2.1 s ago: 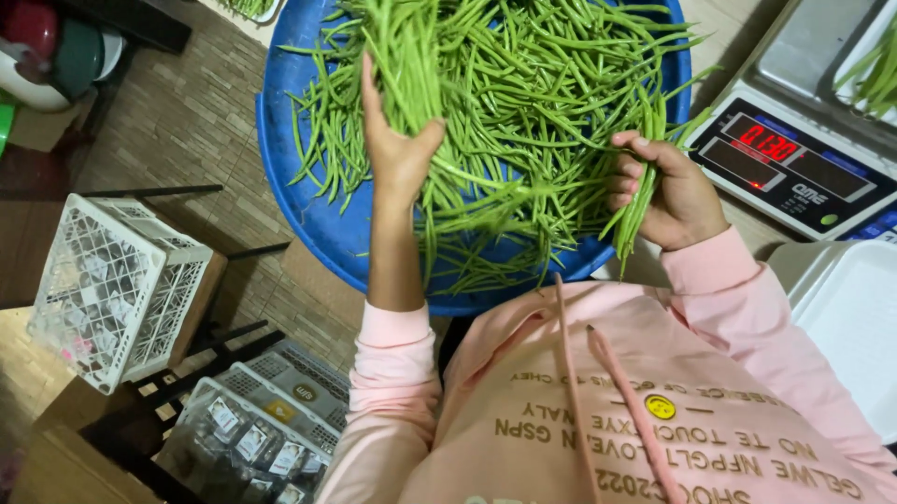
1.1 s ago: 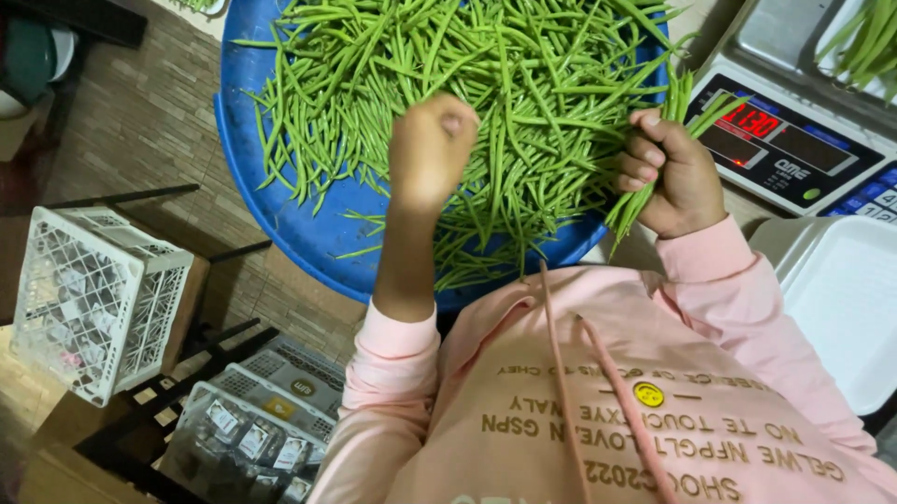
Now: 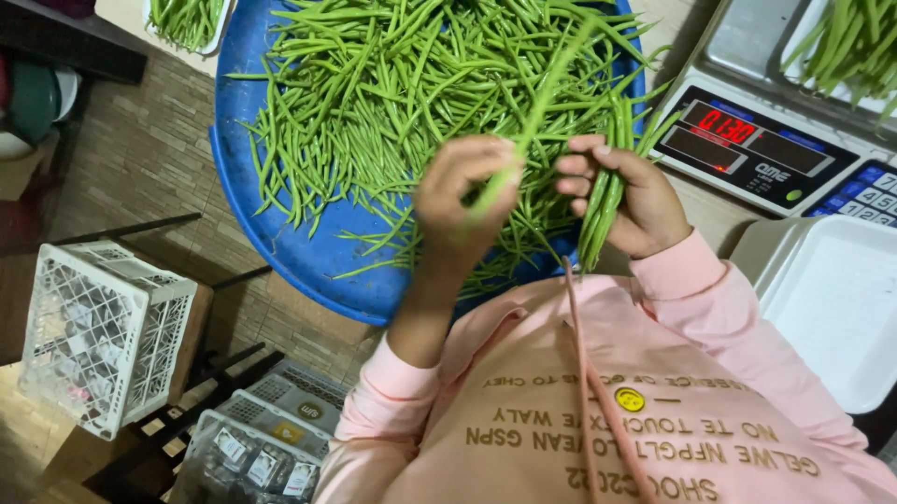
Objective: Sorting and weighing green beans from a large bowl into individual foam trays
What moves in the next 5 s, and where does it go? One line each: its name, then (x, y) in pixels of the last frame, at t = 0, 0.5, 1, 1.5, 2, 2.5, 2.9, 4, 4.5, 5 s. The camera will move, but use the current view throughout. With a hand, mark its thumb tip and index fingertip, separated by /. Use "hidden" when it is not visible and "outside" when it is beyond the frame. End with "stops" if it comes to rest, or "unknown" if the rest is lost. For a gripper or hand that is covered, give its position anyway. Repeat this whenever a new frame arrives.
bunch of green beans: (611, 179) (621, 176) (657, 169) (660, 173) (654, 172) (652, 168) (679, 167) (656, 166) (719, 150) (636, 188)
left hand: (524, 174)/(515, 161) (522, 158)/(548, 140) (557, 175)/(553, 151) (552, 163)/(556, 146) (533, 189)/(524, 172) (565, 199)/(560, 210) (565, 157)/(558, 136) (565, 180)/(567, 167) (563, 188)/(551, 189) (607, 175)/(623, 154)
right hand: (596, 154)/(570, 145) (645, 135)/(589, 131) (684, 128)/(638, 126) (667, 142)/(641, 137) (650, 144)/(635, 134) (626, 169)/(612, 151) (692, 148)/(655, 130) (634, 160)/(627, 138) (665, 149)/(657, 139) (635, 151)/(599, 154)

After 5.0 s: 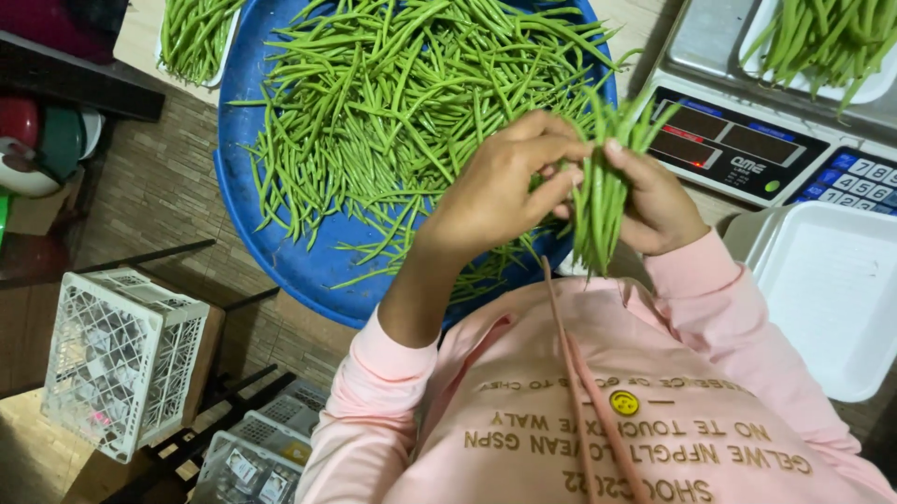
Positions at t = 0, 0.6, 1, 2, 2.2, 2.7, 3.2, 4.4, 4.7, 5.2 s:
bunch of green beans: (607, 182) (618, 179) (611, 170) (615, 178) (633, 160) (593, 179) (612, 162) (610, 168) (630, 167) (624, 167)
left hand: (572, 168)/(586, 147) (446, 88)/(446, 78) (470, 107)/(479, 104) (462, 128)/(470, 123) (437, 104)/(443, 109) (505, 98)/(508, 90) (516, 64)/(519, 48) (602, 199)/(655, 155) (583, 56)/(606, 50) (604, 57)/(611, 47)
right hand: (603, 146)/(570, 152) (601, 157)/(592, 151) (604, 151)/(589, 142) (597, 166)/(586, 160) (623, 146)/(608, 137) (580, 173)/(558, 167) (611, 147)/(583, 138) (638, 124)/(582, 131) (622, 147)/(606, 138) (636, 137)/(604, 138)

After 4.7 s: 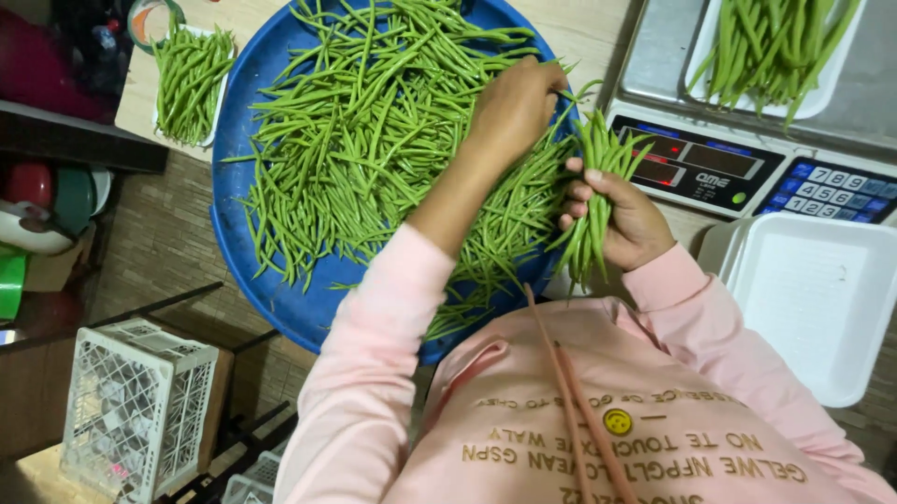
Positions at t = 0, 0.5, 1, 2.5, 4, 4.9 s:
bunch of green beans: (597, 193) (594, 192) (586, 195) (584, 202) (590, 202) (566, 206)
left hand: (543, 93)/(565, 85) (559, 95)/(563, 87) (482, 156)/(484, 131) (468, 161)/(446, 164) (490, 180)/(490, 177) (500, 184)/(525, 159)
right hand: (587, 175)/(572, 167) (602, 164)/(573, 166) (581, 173)/(562, 161) (580, 176)/(559, 168) (594, 174)/(565, 168) (589, 157)/(537, 172)

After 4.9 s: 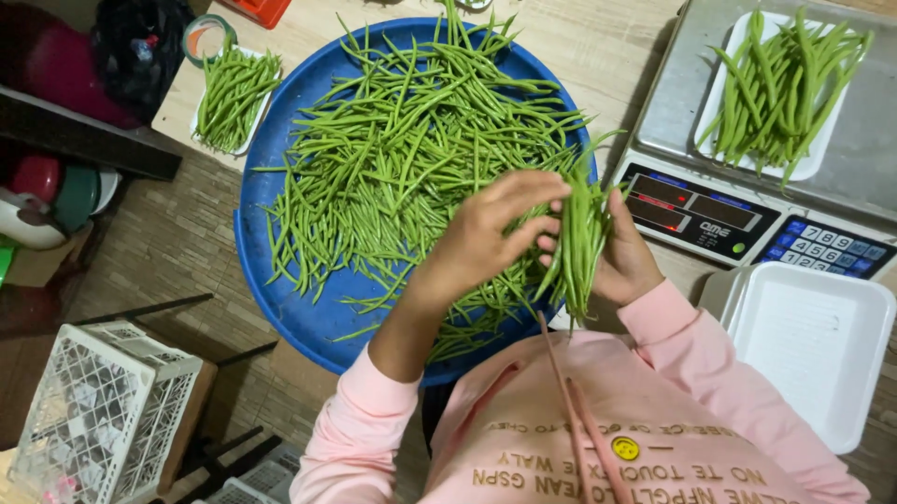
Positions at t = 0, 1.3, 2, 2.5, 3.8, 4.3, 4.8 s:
bunch of green beans: (580, 238) (576, 238) (601, 235) (588, 240) (591, 218) (565, 235) (563, 231)
left hand: (530, 207)/(558, 186) (542, 199)/(546, 177) (540, 185)/(545, 179) (405, 176)/(397, 175) (460, 172)/(460, 176) (448, 193)/(425, 185) (439, 211)/(454, 195)
right hand: (606, 196)/(556, 205) (587, 229)/(553, 222) (611, 211)/(578, 208) (596, 234)/(561, 216) (605, 200)/(565, 197) (552, 250)/(536, 229) (555, 231)/(539, 220)

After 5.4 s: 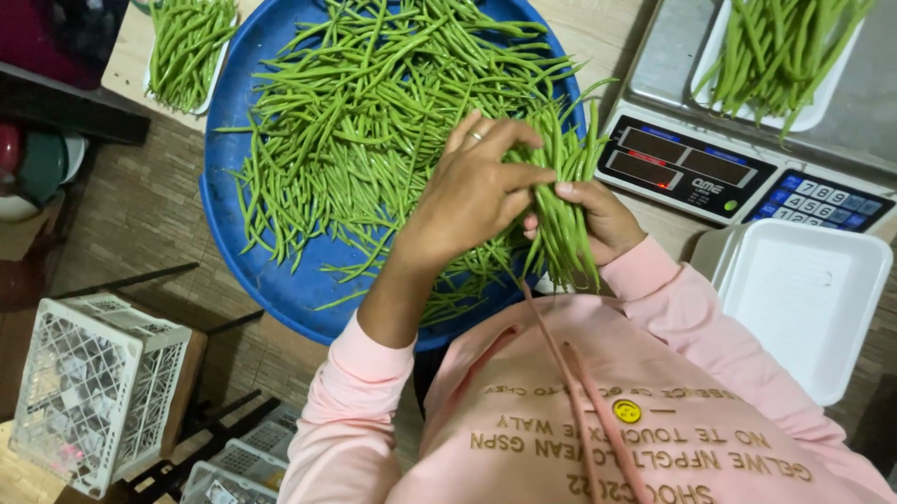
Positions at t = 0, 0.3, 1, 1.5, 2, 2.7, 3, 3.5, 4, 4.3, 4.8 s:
bunch of green beans: (561, 196) (576, 171) (748, 106) (789, 43) (754, 52) stops
left hand: (527, 193)/(548, 175) (555, 178)/(558, 146) (629, 112)/(651, 101) outside (726, 33)/(733, 29) (746, 33)/(736, 42) (767, 33)/(743, 36) (750, 55)/(739, 39) (740, 100)/(738, 45) (701, 171)/(757, 22) (739, 124)/(730, 12)
right hand: (556, 196)/(539, 187) (574, 171)/(560, 165) (731, 93)/(715, 93) outside (845, 11)/outside (817, 43)/(832, 26) (811, 24)/(832, 29) (808, 29)/(824, 23) (763, 63)/outside (726, 144)/(834, 13) (756, 115)/(853, 17)

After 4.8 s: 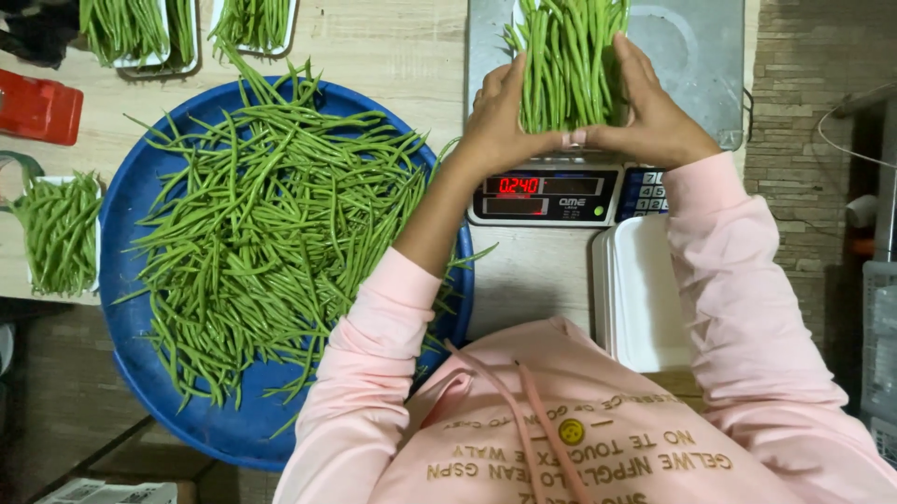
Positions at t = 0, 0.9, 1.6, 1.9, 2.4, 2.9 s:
small bunch of green beans: hidden hidden hidden hidden (609, 59) (558, 109)
left hand: (571, 141)/(525, 52) (515, 90)/(515, 54) (307, 156)/(290, 133) (282, 193)/(265, 174) (270, 202)/(257, 180) (269, 206)/(252, 186)
right hand: (577, 135)/(617, 33) (607, 50)/(631, 16) (593, 25)/(620, 14) (575, 39)/(614, 0) (603, 15)/outside (550, 63)/(544, 58)

